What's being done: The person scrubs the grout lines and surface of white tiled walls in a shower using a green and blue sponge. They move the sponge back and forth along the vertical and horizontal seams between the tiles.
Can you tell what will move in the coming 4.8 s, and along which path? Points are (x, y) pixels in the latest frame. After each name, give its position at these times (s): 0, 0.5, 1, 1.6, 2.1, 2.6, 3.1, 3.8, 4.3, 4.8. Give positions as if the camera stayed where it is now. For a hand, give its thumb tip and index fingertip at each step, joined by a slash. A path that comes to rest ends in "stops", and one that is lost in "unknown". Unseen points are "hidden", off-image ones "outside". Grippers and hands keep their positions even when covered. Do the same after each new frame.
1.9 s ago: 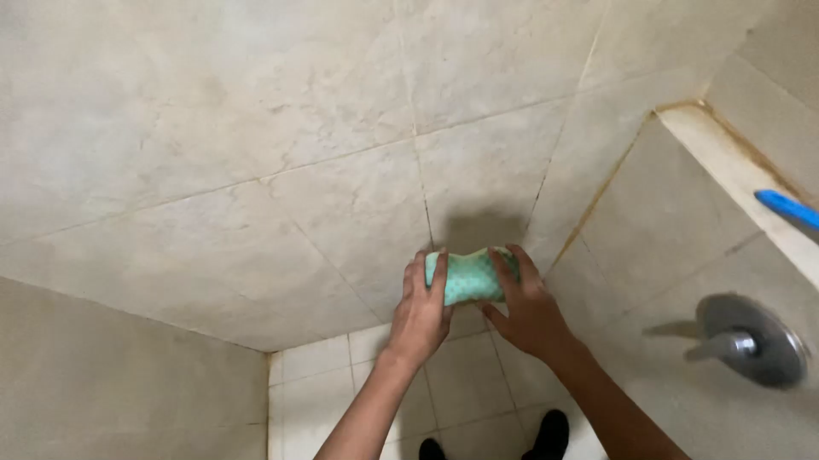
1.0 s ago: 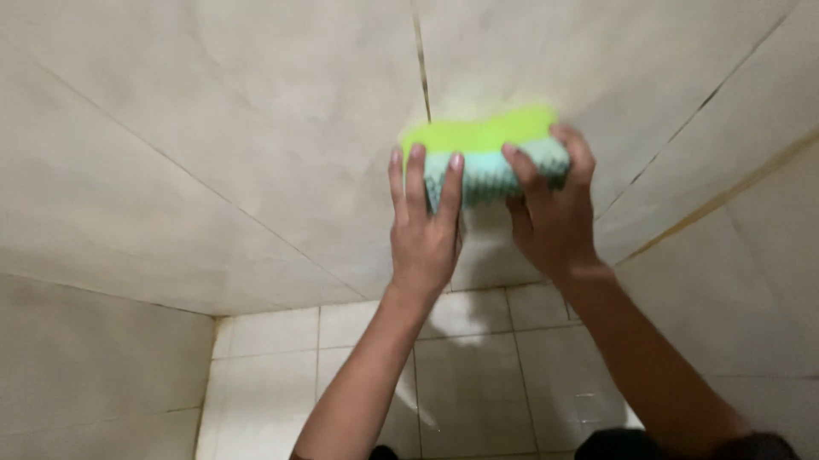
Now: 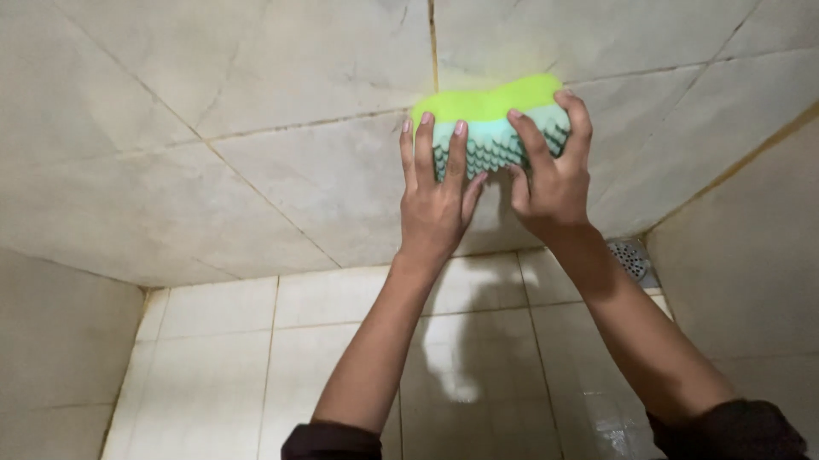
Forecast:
green and blue sponge: (491, 128) (501, 120) (544, 117) (480, 110) (483, 114) (486, 155) (497, 168) (506, 112) (498, 168) (513, 171)
left hand: (485, 176)/(463, 125) (496, 160)/(477, 114) (537, 159)/(530, 110) (469, 153)/(458, 107) (475, 158)/(467, 108) (478, 189)/(474, 153) (488, 197)/(486, 163) (491, 147)/(496, 108) (475, 201)/(488, 164) (488, 201)/(508, 164)
right hand: (518, 161)/(516, 118) (500, 154)/(522, 106) (542, 146)/(571, 105) (492, 149)/(501, 100) (503, 141)/(509, 94) (501, 182)/(503, 147) (520, 192)/(514, 158) (534, 139)/(530, 107) (518, 191)/(511, 160) (537, 196)/(531, 165)

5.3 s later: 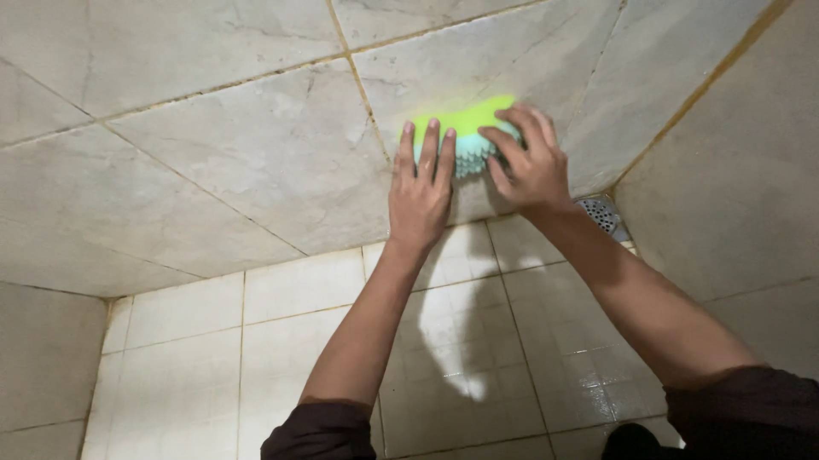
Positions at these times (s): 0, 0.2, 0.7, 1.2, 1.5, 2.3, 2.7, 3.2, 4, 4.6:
green and blue sponge: (466, 137) (454, 79) (445, 73) (479, 117) (514, 145) (510, 179) (503, 193) (497, 208) (493, 128) (455, 86)
left hand: (435, 174)/(451, 131) (417, 130)/(430, 85) (410, 124)/(430, 62) (440, 167)/(458, 121) (500, 186)/(501, 147) (465, 224)/(490, 177) (475, 226)/(488, 188) (474, 241)/(484, 203) (462, 164)/(466, 124) (409, 135)/(428, 82)
right hand: (493, 159)/(485, 131) (495, 112)/(492, 77) (487, 122)/(464, 67) (508, 144)/(485, 117) (549, 175)/(524, 145) (537, 193)/(513, 180) (529, 202)/(508, 192) (526, 222)/(506, 207) (528, 142)/(515, 122) (494, 104)/(486, 71)

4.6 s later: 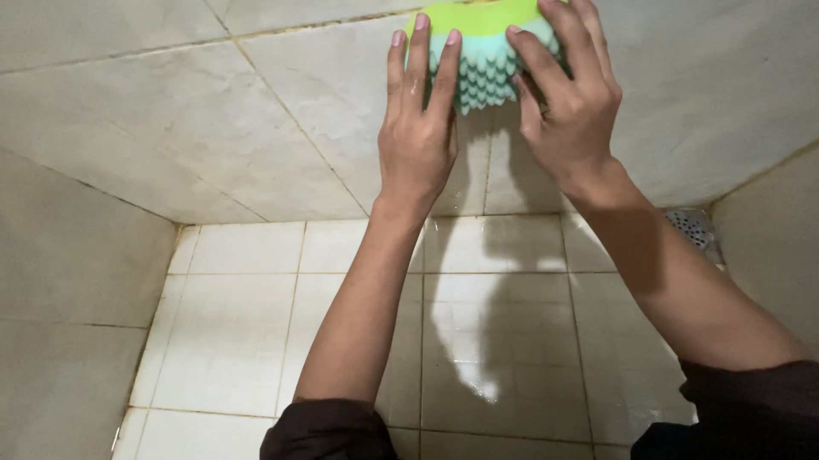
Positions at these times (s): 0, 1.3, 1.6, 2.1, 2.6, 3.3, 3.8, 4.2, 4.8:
green and blue sponge: (484, 51) (489, 158) (498, 175) (496, 137) (476, 63) (504, 81) (547, 110) (573, 144) (570, 161)
left hand: (436, 95)/(456, 42) (447, 195)/(475, 154) (473, 215)/(483, 173) (471, 177)/(476, 129) (439, 114)/(445, 50) (481, 128)/(483, 68) (527, 154)/(529, 106) (542, 179)/(559, 141) (540, 193)/(559, 154)
right hand: (521, 75)/(514, 38) (519, 173)/(504, 154) (530, 188)/(511, 170) (529, 153)/(517, 128) (537, 92)/(509, 47) (535, 131)/(536, 64) (565, 158)/(549, 112) (595, 168)/(579, 146) (597, 183)/(582, 161)

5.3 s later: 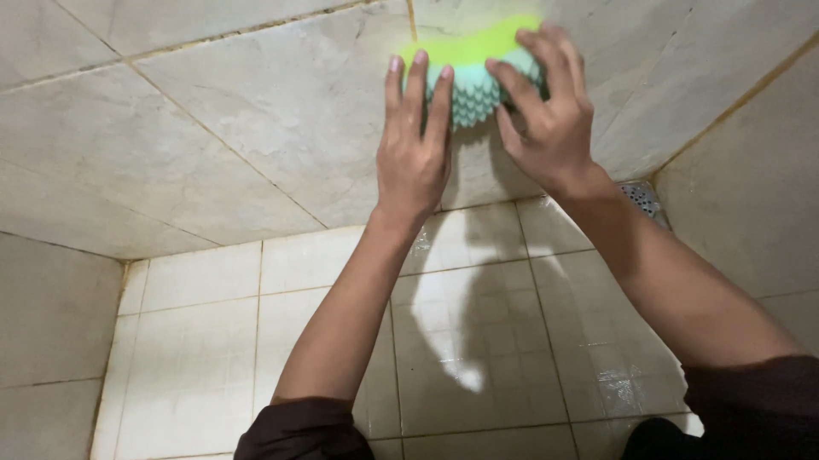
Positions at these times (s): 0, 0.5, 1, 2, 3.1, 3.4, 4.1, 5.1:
green and blue sponge: (470, 72) (466, 48) (490, 61) (553, 123) (508, 97) (473, 38) (492, 40) (436, 43)
left hand: (434, 116)/(448, 66) (433, 93)/(438, 48) (456, 109)/(471, 60) (533, 173)/(539, 131) (441, 162)/(472, 97) (408, 120)/(421, 47) (427, 111)/(461, 47) (370, 112)/(394, 43)
right hand: (501, 106)/(491, 75) (525, 81)/(501, 38) (541, 85)/(530, 48) (582, 148)/(574, 115) (542, 122)/(535, 93) (512, 81)/(485, 35) (544, 80)/(522, 33) (481, 89)/(458, 49)

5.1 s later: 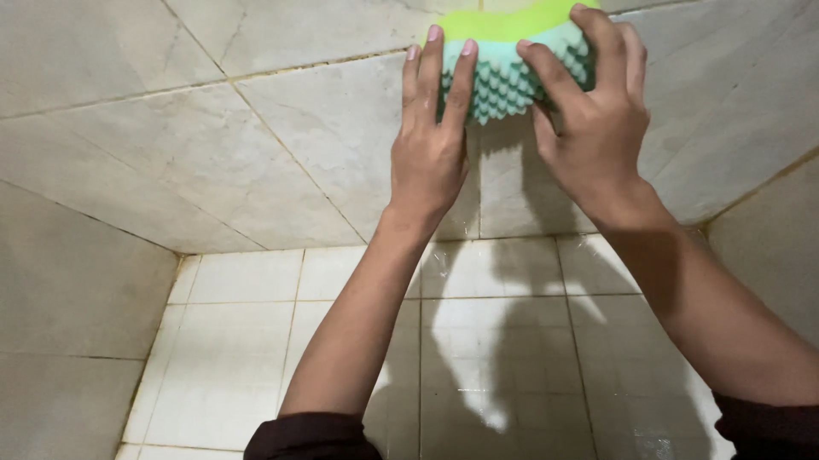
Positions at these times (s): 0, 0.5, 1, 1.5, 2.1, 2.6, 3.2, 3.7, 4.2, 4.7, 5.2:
green and blue sponge: (507, 56) (499, 84) (499, 87) (508, 118) (517, 163) (512, 193) (512, 206) (523, 155) (512, 96) (477, 104) (461, 99)
left hand: (436, 116)/(470, 54) (472, 143)/(460, 87) (497, 135)/(486, 87) (484, 159)/(489, 117) (493, 195)/(505, 161) (485, 228)/(501, 193) (494, 235)/(505, 206) (494, 185)/(511, 151) (471, 135)/(491, 81) (442, 141)/(449, 91) (438, 141)/(437, 88)
right hand: (543, 101)/(527, 62) (520, 136)/(505, 89) (512, 134)/(509, 93) (513, 157)/(510, 118) (533, 186)/(520, 164) (531, 213)/(514, 197) (538, 221)/(523, 208) (550, 180)/(541, 155) (538, 129)/(534, 94) (503, 147)/(481, 102) (499, 141)/(482, 99)

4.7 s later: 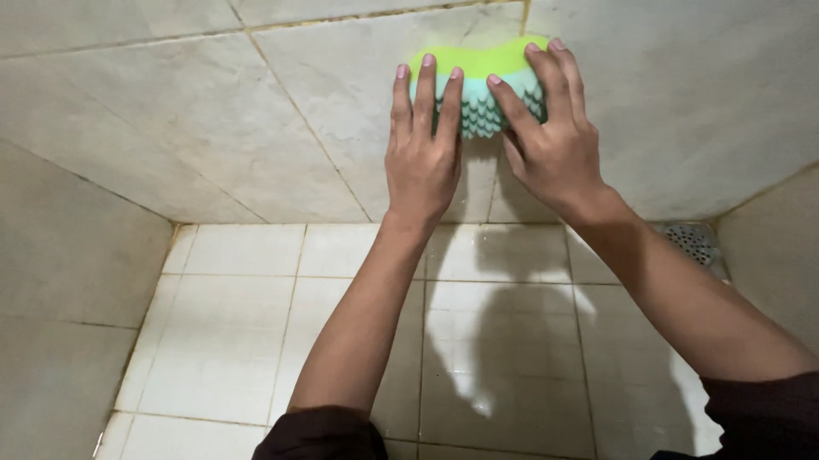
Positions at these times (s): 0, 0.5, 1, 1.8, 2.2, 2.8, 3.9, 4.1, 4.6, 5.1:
green and blue sponge: (484, 86) (469, 79) (475, 129) (487, 175) (507, 162) (560, 138) (425, 91) (406, 76) (393, 76) (389, 84)
left hand: (446, 121)/(457, 69) (443, 121)/(446, 66) (452, 171)/(453, 123) (473, 211)/(474, 162) (482, 207)/(485, 148) (530, 180)/(542, 123) (378, 125)/(397, 77) (364, 113)/(372, 69) (367, 129)/(357, 76) (367, 137)/(352, 89)
right hand: (506, 131)/(488, 84) (503, 125)/(489, 80) (494, 160)/(485, 132) (518, 199)/(509, 172) (540, 194)/(525, 153) (590, 165)/(579, 135) (462, 138)/(452, 99) (452, 120)/(435, 81) (447, 115)/(426, 78) (443, 123)/(418, 82)

